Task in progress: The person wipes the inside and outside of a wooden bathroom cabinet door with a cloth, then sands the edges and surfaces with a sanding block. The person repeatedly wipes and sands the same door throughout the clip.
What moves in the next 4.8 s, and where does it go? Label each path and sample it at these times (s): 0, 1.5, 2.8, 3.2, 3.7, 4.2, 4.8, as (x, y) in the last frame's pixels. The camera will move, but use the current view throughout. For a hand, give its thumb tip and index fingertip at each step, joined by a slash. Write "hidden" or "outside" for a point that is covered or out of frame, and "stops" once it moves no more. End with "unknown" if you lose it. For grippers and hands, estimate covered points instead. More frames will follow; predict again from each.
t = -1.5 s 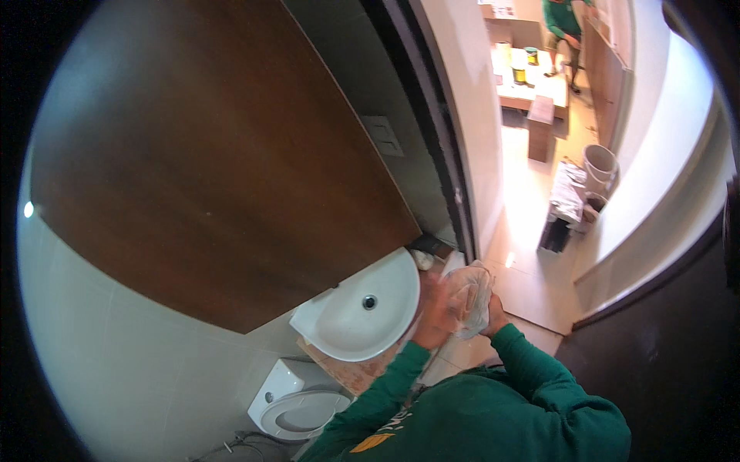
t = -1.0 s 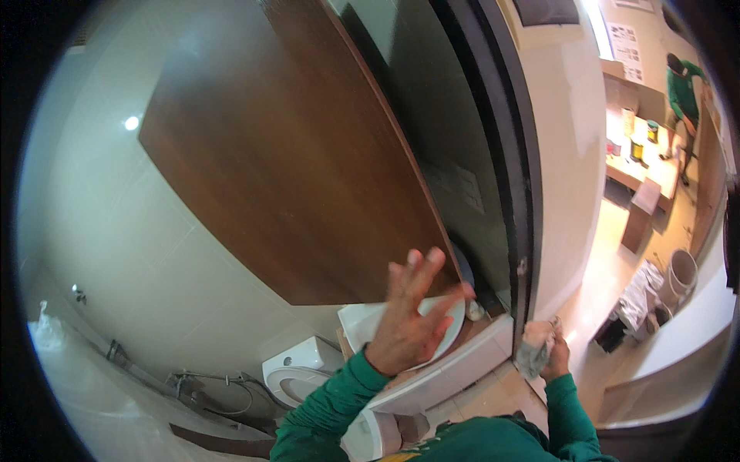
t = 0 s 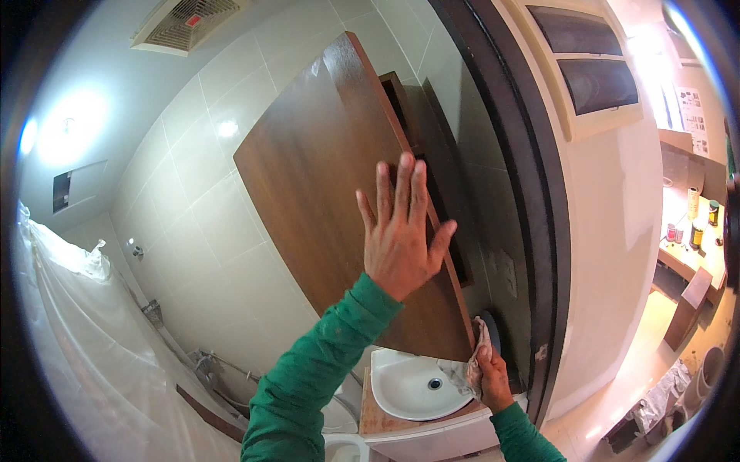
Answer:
crumpled white cloth: (474, 367) (553, 326) hidden (483, 308) (501, 436) hidden (451, 248)
wooden cabinet door: (345, 206) (363, 215) (384, 220) (396, 225) (398, 247) (398, 247) (386, 218)
left hand: (449, 222)/(417, 164) (472, 395)/(470, 383) (416, 344)/(437, 347) (419, 341)/(442, 341) (483, 451)/(497, 435) (419, 381)/(423, 381) (386, 328)/(404, 325)
right hand: (485, 348)/(472, 340) (546, 349)/(567, 328) (332, 30)/(298, 35) (489, 340)/(468, 318) (518, 439)/(510, 433) unknown

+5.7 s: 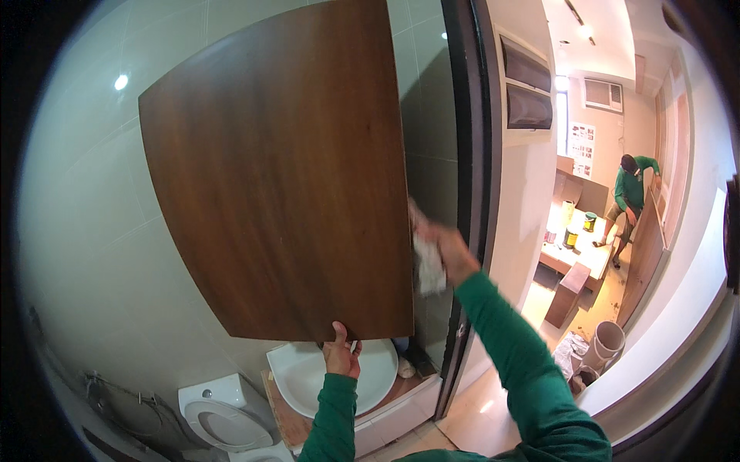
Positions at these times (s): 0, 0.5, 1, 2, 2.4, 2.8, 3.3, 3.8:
crumpled white cloth: (429, 263) (611, 54) (602, 265) (569, 367) (559, 372) (495, 376) (406, 338) (407, 344)
wooden cabinet door: (289, 179) (299, 191) (283, 188) (281, 196) (278, 207) (265, 222) (258, 186) (264, 181)
left hand: (336, 321)/(339, 320) (355, 338)/(361, 322) (425, 255)/(413, 201) (373, 36)/(348, 27) (374, 18)/(346, 13) outside (393, 127)/(393, 59) (384, 30)/outside
right hand: (420, 228)/(407, 219) (603, 46)/(610, 40) (604, 279)/(625, 256) (588, 367)/(588, 358) (573, 370)/(574, 361) (505, 370)/(503, 363) (405, 338)/(390, 323) (408, 345)/(393, 326)

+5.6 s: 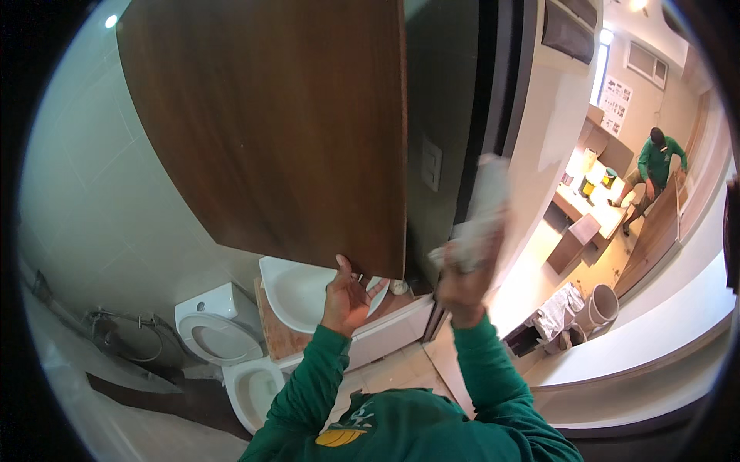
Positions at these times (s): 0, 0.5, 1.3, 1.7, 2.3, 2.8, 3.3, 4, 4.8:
crumpled white cloth: (480, 219) (404, 257) outside (373, 64) outside outside (410, 202) (403, 269) (409, 269)
wooden cabinet door: (283, 127) (279, 96) (281, 104) (245, 94) (269, 96) (267, 93) (303, 151) (307, 172) (306, 179)
left hand: (338, 254)/(357, 246) (342, 258)/(366, 251) (325, 268)/(342, 255) (328, 260)/(341, 247) (339, 258)/(356, 247) (340, 254)/(361, 248) (343, 252)/(361, 244) (390, 327)/(388, 332) (378, 334)/(373, 325)
right hand: (450, 244)/(488, 213) (415, 260)/(433, 228) outside (358, 24)/(377, 42) unknown

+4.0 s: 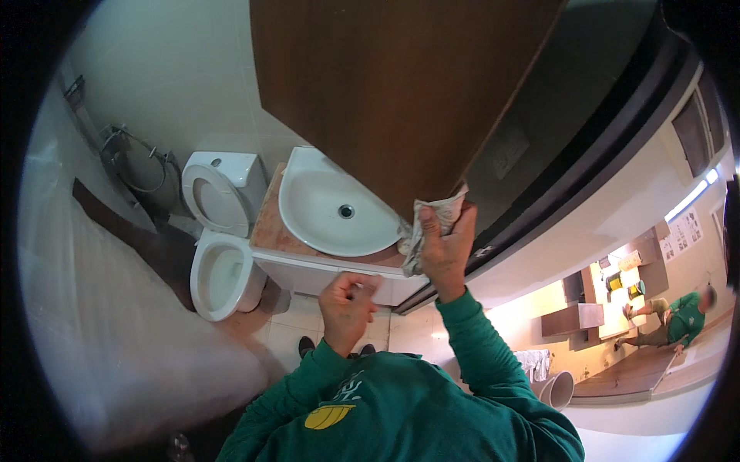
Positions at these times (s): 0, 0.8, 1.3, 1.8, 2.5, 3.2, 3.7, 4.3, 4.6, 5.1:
crumpled white cloth: (428, 228) (433, 230) (465, 180) (533, 85) (415, 286) (427, 306) (426, 298) (440, 235) (404, 226) (385, 239)
wooden cabinet door: (393, 81) (388, 87) (392, 47) (384, 87) (369, 76) (349, 78) (337, 82) (350, 8) outside outside
left hand: (378, 275)/(373, 278) (362, 275)/(363, 264) (392, 184)/(394, 179) (387, 188)/(392, 183) (419, 199)/(422, 203) (406, 228)/(401, 210) (391, 240)/(383, 211) (348, 247)/(350, 246) (337, 230)/(312, 180) (443, 167)/(403, 84)
right hand: (423, 209)/(446, 200) (424, 217)/(445, 202) (454, 164)/(482, 165) outside (423, 271)/(430, 272) (436, 291)/(443, 294) (435, 285)/(441, 288) (437, 243)/(446, 226) (400, 226)/(409, 200) (374, 246)/(390, 210)

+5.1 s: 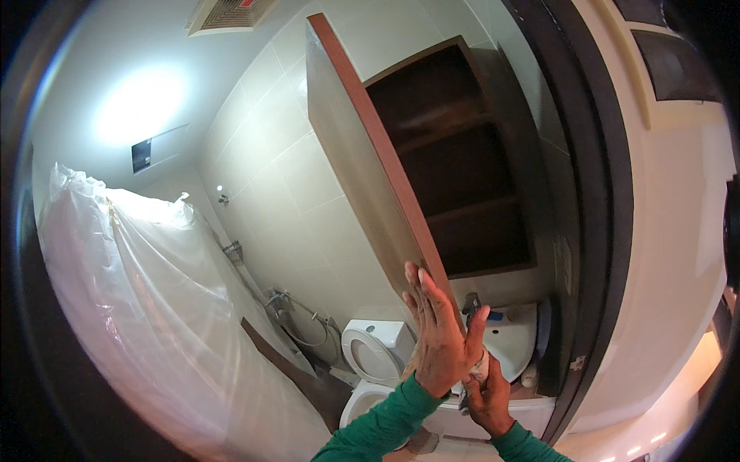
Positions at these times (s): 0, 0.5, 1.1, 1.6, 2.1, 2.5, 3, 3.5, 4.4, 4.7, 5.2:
crumpled white cloth: (478, 372) (475, 376) (474, 376) (479, 378) (482, 381) (489, 383) (495, 376) (496, 382) (499, 379) (493, 373) (491, 366)
wooden cabinet door: (372, 185) (375, 186) (368, 168) (379, 172) (391, 184) (419, 197) (433, 196) (421, 196) (415, 179) (415, 180) (462, 213)
left hand: (483, 309)/(421, 272) (419, 125)/(335, 87) (451, 221)/(376, 170) (453, 221)/(380, 170) (459, 223)/(431, 171) (384, 307)/(383, 305) (445, 376)/(451, 379) (491, 270)/(447, 184) (430, 70)/(341, 38) (462, 105)/(378, 45) (367, 32)/(292, 12)
right hand: (468, 378)/(481, 350) (467, 377)/(483, 352) (466, 379)/(483, 350) (470, 382)/(488, 353) (475, 382)/(494, 353) (482, 380)/(501, 354) (490, 368)/(517, 348) (498, 370)/(522, 350) (497, 371)/(521, 352) (487, 369)/(511, 352) (475, 366)/(503, 350)

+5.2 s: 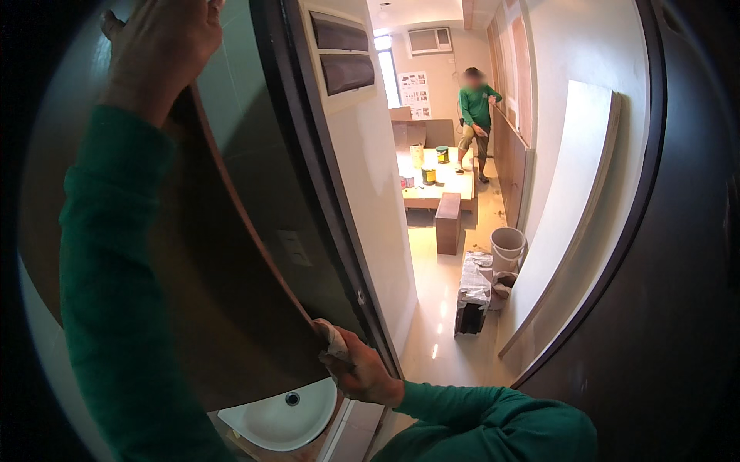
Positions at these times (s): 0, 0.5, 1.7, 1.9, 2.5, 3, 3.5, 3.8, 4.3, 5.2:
crumpled white cloth: (333, 343) (326, 348) (366, 305) (377, 299) (316, 342) (322, 357) (235, 181) (215, 4) (319, 301) (329, 326)
wooden cabinet door: (191, 254) (199, 290) (177, 276) (171, 279) (161, 260) (168, 280) (150, 243) (164, 225) (169, 220) (170, 242)
right hand: (324, 359)/(324, 325) (319, 365)/(316, 331) (380, 278)/(368, 270) (400, 265)/(388, 254) (324, 361)/(308, 346) (324, 349)/(327, 316) (235, 137)/(233, 128) outside (322, 280)/(312, 257) (329, 303)/(324, 289)

